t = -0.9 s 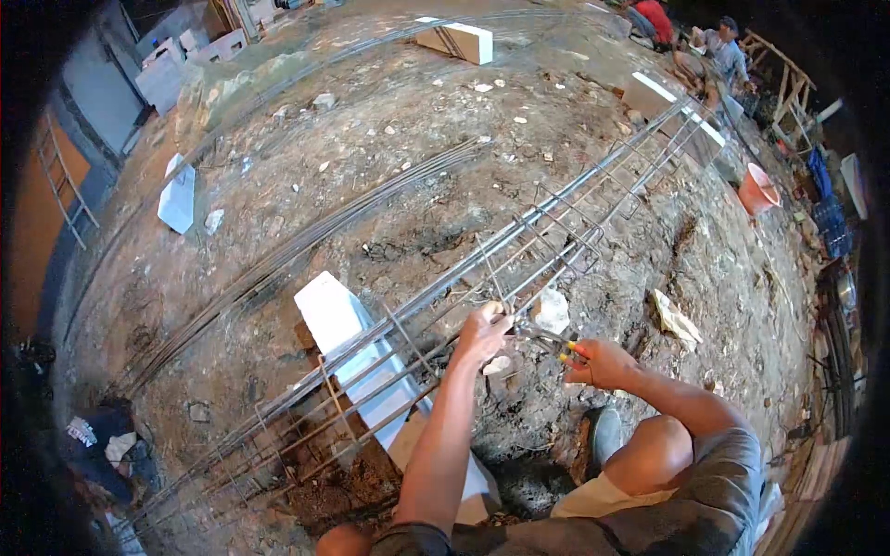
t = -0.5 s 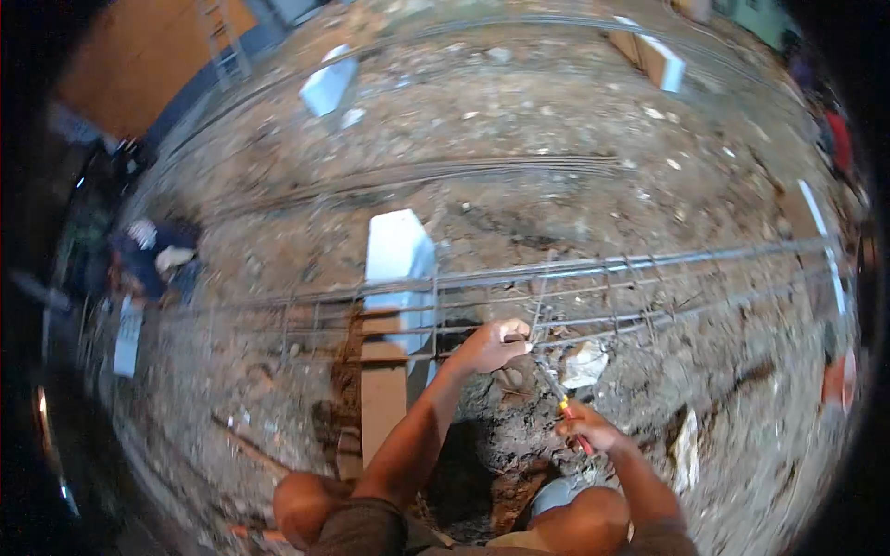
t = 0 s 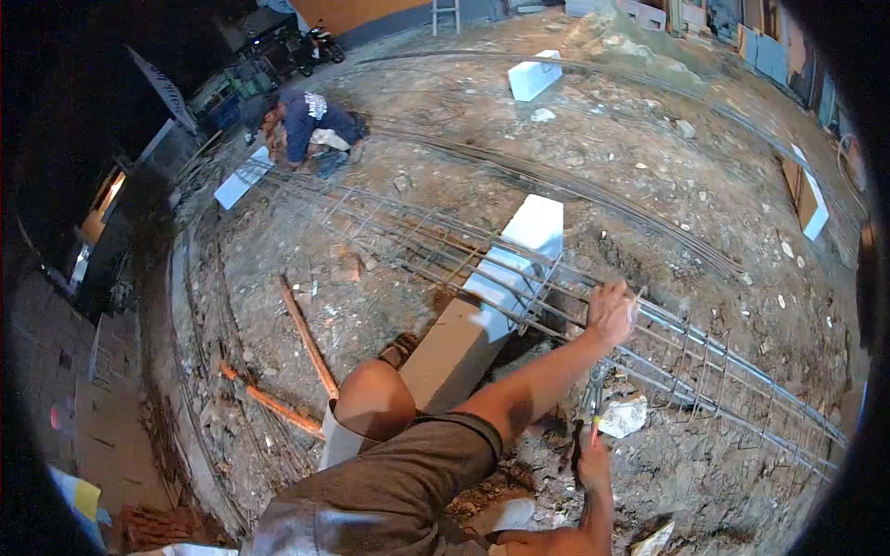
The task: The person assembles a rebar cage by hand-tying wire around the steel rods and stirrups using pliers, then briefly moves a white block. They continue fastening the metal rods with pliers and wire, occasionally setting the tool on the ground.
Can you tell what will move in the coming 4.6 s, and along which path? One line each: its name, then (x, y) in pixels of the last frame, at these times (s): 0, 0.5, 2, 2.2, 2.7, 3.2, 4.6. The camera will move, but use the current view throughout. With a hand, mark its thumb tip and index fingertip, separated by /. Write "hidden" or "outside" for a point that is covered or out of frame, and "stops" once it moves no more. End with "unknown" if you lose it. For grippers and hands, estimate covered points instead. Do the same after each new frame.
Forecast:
pliers with red and yellow handles: (595, 414) (590, 409) (622, 515) stops
short thin tie wire: hidden hidden hidden hidden (625, 449) (643, 414) (652, 409)
left hand: (635, 311)/(628, 306) (623, 317)/(615, 309) (670, 409)/(666, 378) (673, 401)/(663, 382) (666, 405)/(655, 381) stops
right hand: (583, 431)/(575, 447) (582, 430)/(582, 424) outside/(659, 555) (666, 554)/(664, 546) (637, 454)/(640, 446) (643, 424)/(645, 416) (649, 416)/(653, 410)

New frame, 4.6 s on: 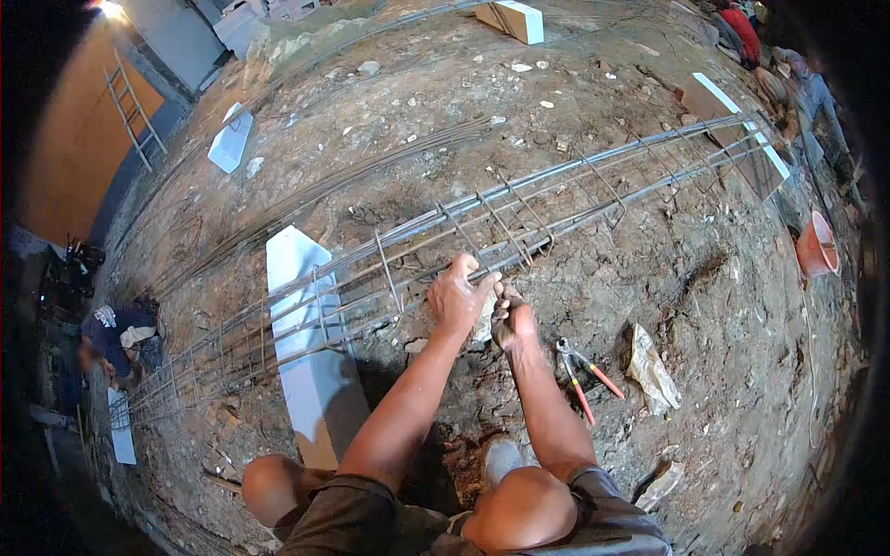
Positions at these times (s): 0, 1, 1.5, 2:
rectangular steel stirrup: (462, 234) (460, 228) (476, 225) (485, 232)
short thin tie wire: (496, 288) (476, 261) (479, 269) (495, 279)
left hand: (500, 276)/(472, 270) (486, 279)/(480, 273) (480, 281)/(476, 277) (493, 279)/(477, 274)
right hand: (506, 293)/(504, 285) (473, 244)/(484, 246) (480, 253)/(493, 261) (505, 275)/(500, 279)

